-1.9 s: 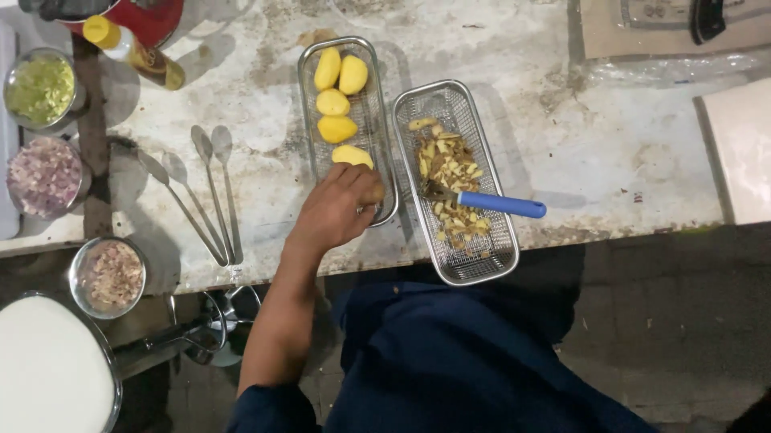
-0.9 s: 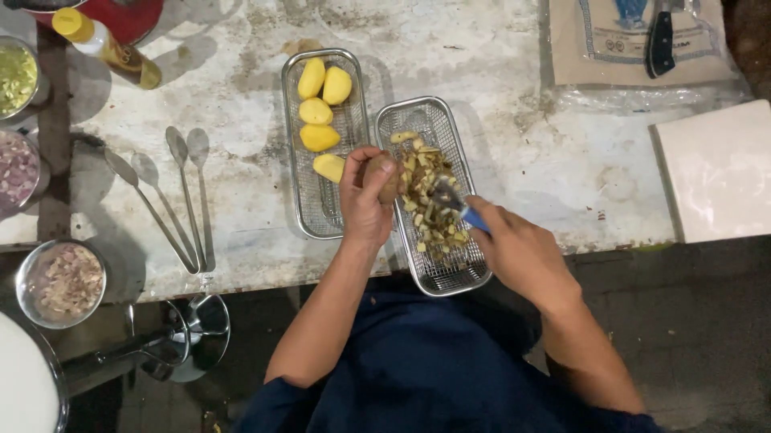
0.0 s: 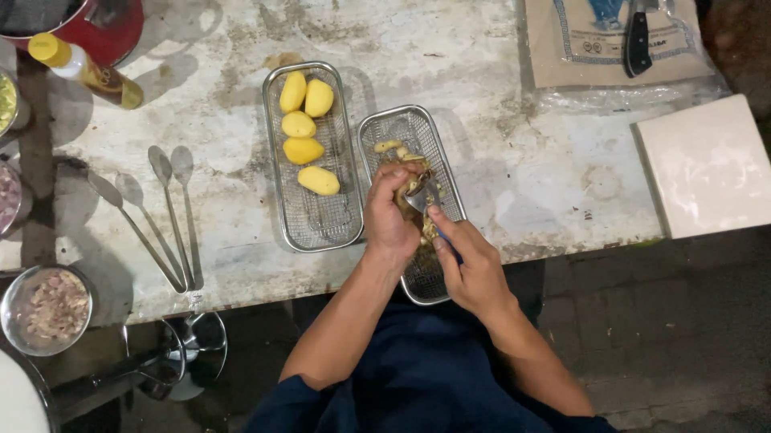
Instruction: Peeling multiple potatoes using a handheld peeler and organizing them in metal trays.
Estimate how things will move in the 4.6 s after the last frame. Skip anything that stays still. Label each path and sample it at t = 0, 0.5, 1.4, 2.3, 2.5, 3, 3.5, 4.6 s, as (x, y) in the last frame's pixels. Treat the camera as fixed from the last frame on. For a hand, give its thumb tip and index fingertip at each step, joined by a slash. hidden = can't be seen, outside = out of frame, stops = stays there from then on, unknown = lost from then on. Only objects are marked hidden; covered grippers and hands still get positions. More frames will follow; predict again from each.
potato: (407, 184) (400, 166) (398, 177) (403, 184) (397, 183) (404, 200) (400, 192) (403, 201)
blue-handled peeler: (441, 229) (442, 237) (434, 243) (439, 251) (455, 246) (441, 232) (459, 235) (445, 222)
left hand: (405, 170)/(409, 173) (375, 143)/(387, 148) (368, 154)/(377, 159) (374, 151)/(386, 158) (363, 152)/(388, 157) (398, 162)/(403, 176) (397, 165)/(392, 164) (393, 175)/(396, 176)
right hand: (440, 238)/(429, 208) (439, 248)/(428, 220) (434, 253)/(422, 224) (434, 255)/(425, 226) (455, 252)/(446, 223) (444, 247)/(430, 218) (456, 243)/(446, 213) (440, 230)/(426, 200)

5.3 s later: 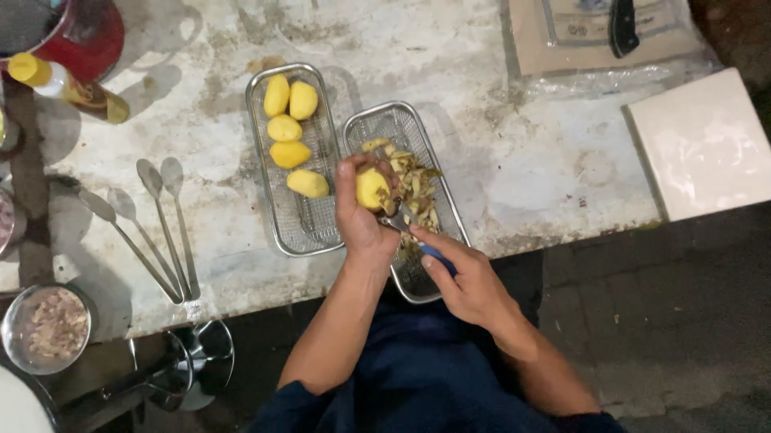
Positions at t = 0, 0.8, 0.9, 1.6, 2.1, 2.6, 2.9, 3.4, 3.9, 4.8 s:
potato: (372, 189) (392, 199) (378, 194) (387, 205) (383, 191) (394, 203) (386, 194) (379, 186) (391, 207) (395, 210)
blue-handled peeler: (424, 245) (431, 234) (420, 253) (426, 227) (424, 252) (447, 231) (430, 235) (434, 248) (428, 234) (434, 229)
left hand: (349, 162)/(361, 164) (377, 171)/(378, 187) (365, 166)/(371, 180) (379, 171)/(386, 173) (366, 164)/(378, 165) (373, 169)/(389, 169) (376, 164)/(386, 167) (349, 158)/(366, 161) (381, 172)/(376, 177) (386, 178)/(385, 183)
right hand: (428, 250)/(413, 222) (424, 249)/(411, 219) (416, 257)/(403, 228) (425, 241)/(408, 210) (420, 263)/(408, 228) (444, 240)/(430, 207) (432, 251)/(413, 219) (434, 264)/(420, 235) (428, 246)/(413, 214) (430, 238)/(416, 205)

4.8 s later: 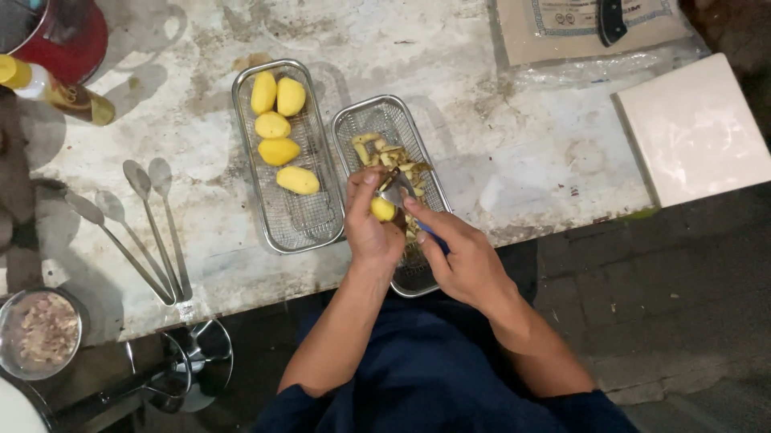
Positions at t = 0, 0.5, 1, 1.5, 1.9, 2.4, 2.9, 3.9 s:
potato: (384, 204) (370, 191) (387, 208) (386, 228) (373, 225) (374, 226) (369, 219) (359, 222)
blue-handled peeler: (422, 221) (411, 252) (468, 219) (435, 184) (432, 182) (436, 167) (433, 160) (429, 165)
left hand: (373, 173)/(373, 178) (351, 164)/(354, 175) (404, 219)/(402, 189) (401, 248)/(396, 216) (384, 238)/(383, 207) (388, 225)/(381, 207) (368, 217)/(366, 199) (379, 220)/(363, 205)
right hand: (419, 230)/(403, 198) (412, 259)/(397, 227) (468, 233)/(454, 208) (402, 197)/(438, 178) (401, 193)/(432, 182) (407, 177)/(439, 164) (399, 176)/(432, 167) (394, 174)/(424, 163)

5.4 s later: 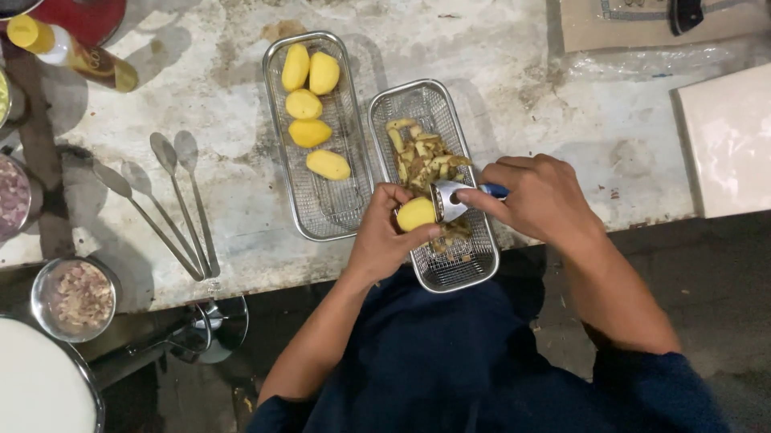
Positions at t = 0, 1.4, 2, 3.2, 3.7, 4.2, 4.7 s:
potato: (416, 214) (410, 220) (407, 215) (401, 216) (402, 217) stops
blue-handled peeler: (493, 192) (479, 179) (477, 176) (465, 189) (471, 181) (482, 164) (460, 194)
left hand: (439, 234)/(408, 199) (429, 230)/(418, 195) (427, 221)/(412, 192) (413, 211)/(405, 190) (417, 208)/(408, 186) (407, 208)/(403, 194) (411, 222)/(409, 195)
right hand: (463, 198)/(487, 192) (443, 196)/(478, 179) (443, 191)/(478, 176) (431, 210)/(462, 189) (436, 196)/(464, 182) (449, 175)/(476, 160) (424, 211)/(457, 197)

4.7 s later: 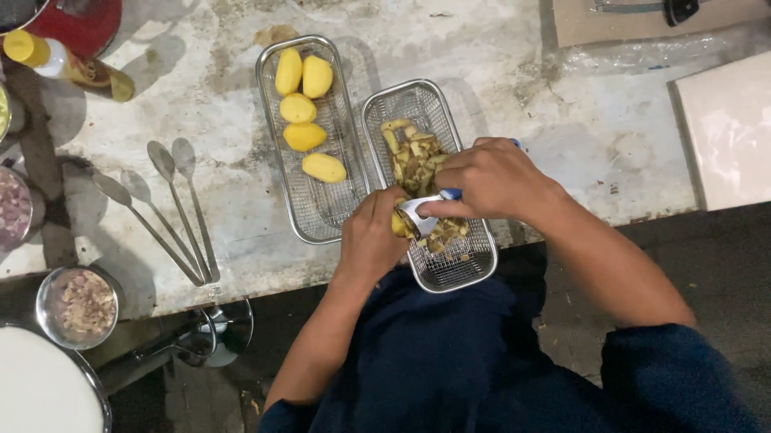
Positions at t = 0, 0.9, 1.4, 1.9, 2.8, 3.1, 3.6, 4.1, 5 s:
blue-handled peeler: (455, 191) (455, 187) (468, 182) (476, 166) (468, 192) (482, 171) (463, 189) (461, 204) (483, 176)
left hand: (407, 221)/(404, 194) (410, 216)/(401, 196) (415, 221)/(399, 193) (409, 211)/(399, 205) (414, 205)/(406, 190) (410, 209)/(402, 198) (424, 222)/(407, 208) (427, 237)/(421, 208) (434, 246)/(422, 243)
right hand: (419, 209)/(452, 195) (423, 205)/(454, 191) (434, 197)/(472, 184) (443, 186)/(465, 168) (435, 207)/(467, 194) (445, 189)/(478, 175) (433, 201)/(465, 190) (428, 220)/(462, 207) (448, 191)/(481, 176)

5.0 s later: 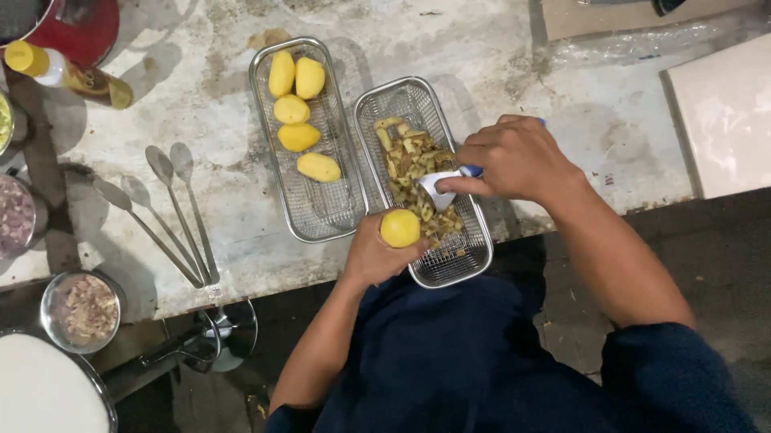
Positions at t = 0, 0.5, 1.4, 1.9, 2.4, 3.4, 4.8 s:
potato: (400, 227) (397, 235) (396, 204) (391, 212) (410, 198) (318, 189) (318, 189)
blue-handled peeler: (473, 171) (474, 175) (475, 187) (481, 183) (497, 179) (524, 152) (527, 170)
left hand: (428, 242)/(416, 239) (426, 253)/(416, 248) (430, 222)/(386, 180) (413, 210)/(401, 185) (415, 212)/(404, 184) (358, 289)/(359, 293) (383, 281)/(388, 273)
right hand: (439, 187)/(472, 171) (440, 193)/(474, 178) (444, 197)/(480, 186) (447, 192)/(480, 179) (470, 183)/(505, 175) (526, 171)/(534, 133) (476, 293)/(478, 290)

